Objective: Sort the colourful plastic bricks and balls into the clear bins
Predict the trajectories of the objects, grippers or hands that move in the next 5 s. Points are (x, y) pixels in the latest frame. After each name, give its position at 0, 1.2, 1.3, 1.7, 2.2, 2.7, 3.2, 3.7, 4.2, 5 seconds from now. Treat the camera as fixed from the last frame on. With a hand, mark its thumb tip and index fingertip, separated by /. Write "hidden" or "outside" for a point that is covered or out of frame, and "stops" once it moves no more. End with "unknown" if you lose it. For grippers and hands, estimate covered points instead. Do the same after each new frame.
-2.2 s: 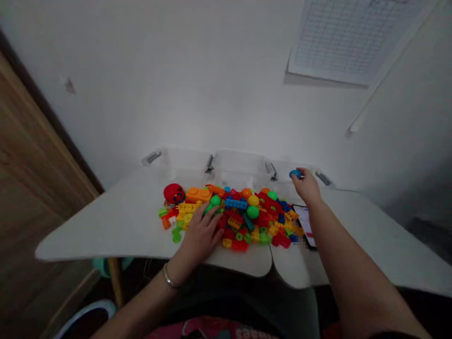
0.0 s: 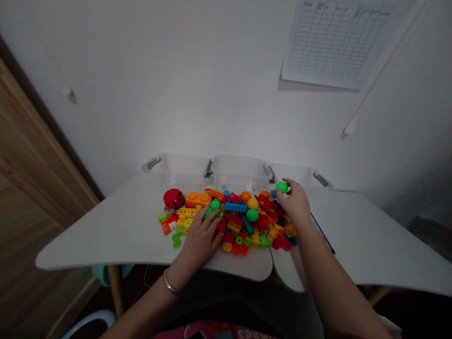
green ball: (252, 216) (252, 216) (252, 216) (252, 216) (254, 215) (256, 212) (285, 180) (289, 179) (294, 186) (303, 199)
right hand: (278, 190)/(282, 180) (287, 179)/(286, 177) (290, 176)/(289, 173) (257, 210)/(259, 198) (253, 220)/(256, 209) (254, 218)/(257, 206) (283, 186)/(288, 176) (287, 179)/(293, 176) (286, 182)/(287, 186) (253, 210)/(254, 200)

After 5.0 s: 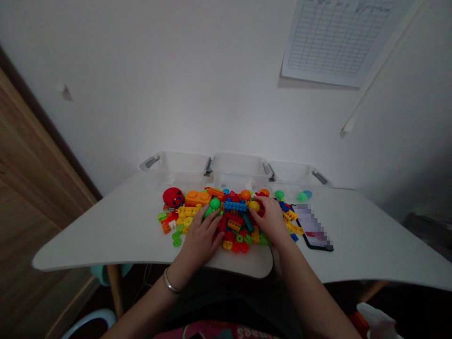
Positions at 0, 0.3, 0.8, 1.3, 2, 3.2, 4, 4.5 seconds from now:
yellow ball: (254, 206) (253, 205) (283, 182) (292, 175) (281, 189) stops
orange ball: (245, 195) (245, 195) (245, 195) (245, 195) (245, 195) (245, 195) (251, 195) (280, 174)
right hand: (252, 208)/(254, 198) (252, 210)/(253, 199) (279, 186)/(288, 175) (288, 179)/(295, 171) (285, 181)/(288, 179) (252, 192)/(248, 186) (250, 200)/(249, 189) (277, 180)/(280, 167)

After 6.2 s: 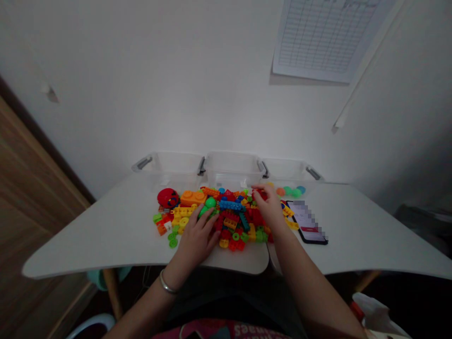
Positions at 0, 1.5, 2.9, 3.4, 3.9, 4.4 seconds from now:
green ball: (205, 211) (235, 199) (272, 189) stops
left hand: (218, 230)/(219, 215) (209, 226)/(209, 208) (211, 227)/(213, 215) (209, 224)/(203, 208) (208, 225)/(204, 211) (209, 225)/(207, 212)
right hand: (256, 192)/(252, 189) (235, 204)/(233, 193) (279, 177)/(277, 176) (245, 185)/(242, 182) (210, 206)/(210, 199) (207, 205)/(212, 197)

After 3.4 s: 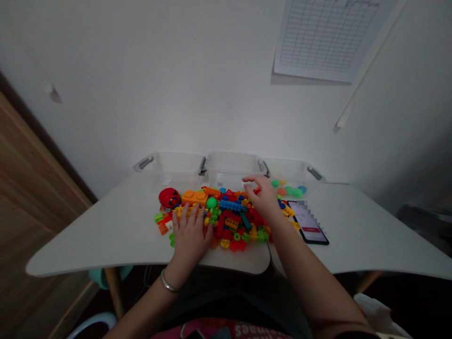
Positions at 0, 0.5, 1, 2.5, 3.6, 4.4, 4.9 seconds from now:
green ball: (211, 202) (210, 203) (211, 202) (260, 183) hidden (271, 185) (271, 185)
left hand: (209, 224)/(204, 208) (209, 224)/(205, 211) (210, 224)/(208, 212) (208, 225)/(207, 214) (208, 224)/(207, 213) (213, 227)/(212, 211) (178, 197)/(173, 187)
right hand: (246, 185)/(243, 182) (211, 205)/(211, 198) (208, 205)/(212, 197) (257, 189)/(258, 175) (278, 176)/(276, 173) (256, 224)/(255, 209) (259, 223)/(256, 209)

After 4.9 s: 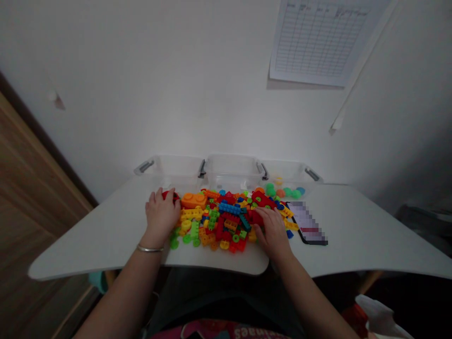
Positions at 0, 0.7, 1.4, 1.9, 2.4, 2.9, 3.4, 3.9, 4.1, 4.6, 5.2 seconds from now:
large red patterned ball: (169, 197) (188, 193) (228, 212) (254, 198) (282, 170) (272, 181) (277, 187) stops
left hand: (178, 199)/(173, 190) (192, 191)/(185, 181) (217, 204)/(228, 202) (215, 223)/(210, 203) (210, 226)/(209, 210) stops
right hand: (256, 224)/(254, 210) (258, 223)/(255, 210) (230, 225)/(230, 200) (249, 203)/(259, 188) (275, 172)/(288, 164) (276, 175)/(279, 179) (277, 176)/(277, 177) (269, 193)/(268, 183) (263, 206)/(263, 195) (264, 208)/(272, 198) (267, 208)/(267, 192)

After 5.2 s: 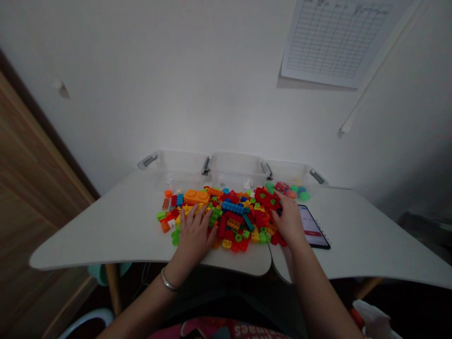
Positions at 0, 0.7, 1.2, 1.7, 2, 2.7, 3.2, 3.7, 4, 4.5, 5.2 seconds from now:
long red chassis brick: (268, 199) (268, 198) (265, 211) (257, 218) (259, 218) (202, 165) (191, 165) (196, 181) stops
left hand: (214, 225)/(212, 211) (214, 225)/(212, 211) (226, 221)/(230, 207) (242, 208)/(249, 204) (247, 219)/(252, 211) (196, 177)/(192, 170) (188, 174)/(191, 168) (194, 180)/(195, 170) (197, 183)/(195, 166) (198, 196)/(203, 193) (195, 196)/(203, 191)
right hand: (274, 208)/(274, 192) (270, 209)/(277, 194) (266, 224)/(277, 208) (263, 227)/(267, 212) (265, 224)/(268, 209) (268, 221)/(270, 209) (269, 221)/(268, 210) (265, 222)/(263, 211) stops

